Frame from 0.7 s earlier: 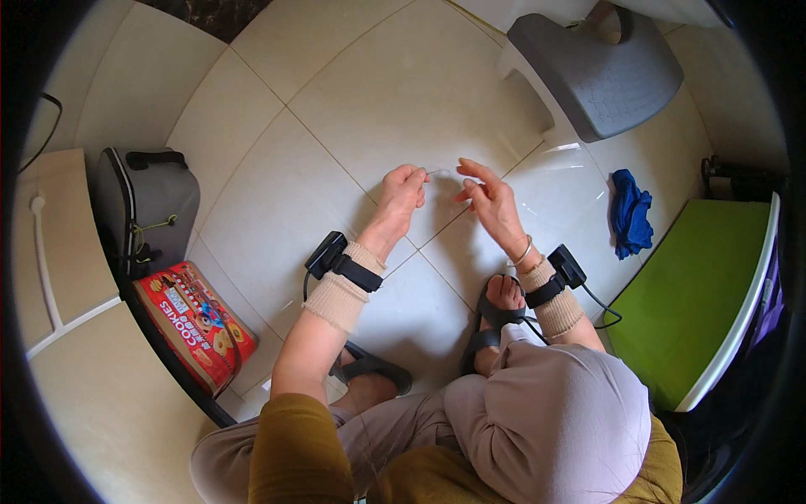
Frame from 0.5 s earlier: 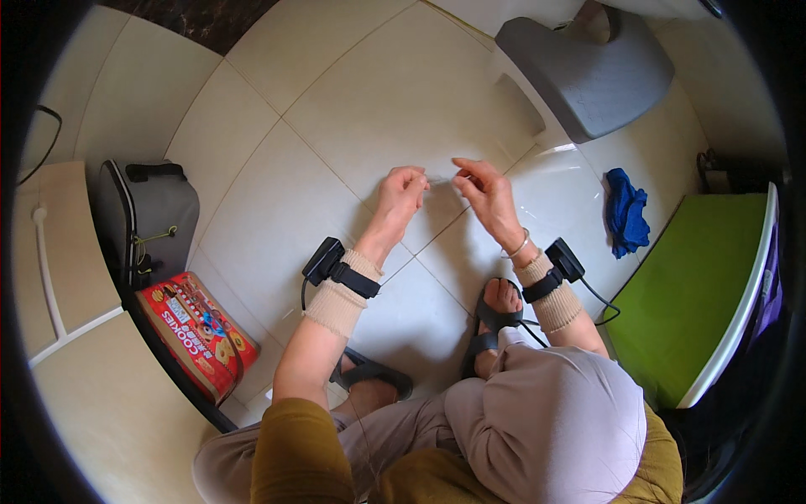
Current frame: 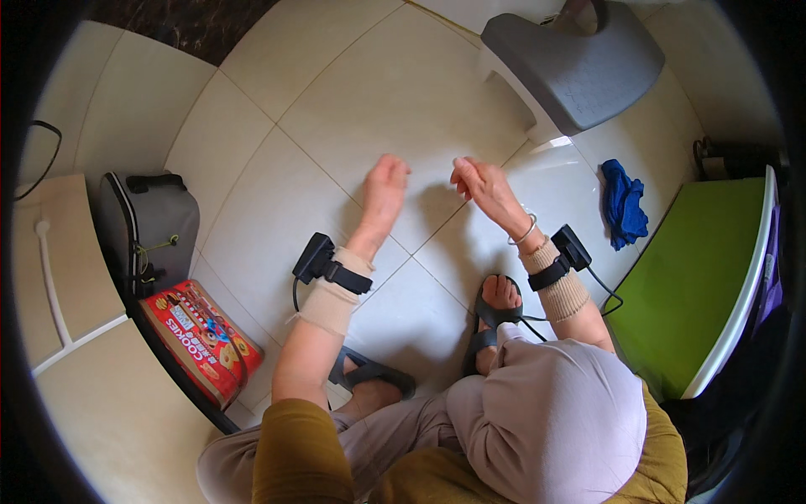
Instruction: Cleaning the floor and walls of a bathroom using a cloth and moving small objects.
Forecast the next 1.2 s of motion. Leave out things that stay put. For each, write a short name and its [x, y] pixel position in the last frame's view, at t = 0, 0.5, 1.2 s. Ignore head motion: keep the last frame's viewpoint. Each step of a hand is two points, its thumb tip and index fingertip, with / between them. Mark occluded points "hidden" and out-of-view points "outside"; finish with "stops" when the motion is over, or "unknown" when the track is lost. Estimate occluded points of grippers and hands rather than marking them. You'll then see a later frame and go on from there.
left hand: [400, 166]/[404, 171] [448, 190]/[446, 186] [438, 181]/[439, 188]
right hand: [458, 161]/[458, 185] [454, 179]/[457, 187] [443, 172]/[446, 181]

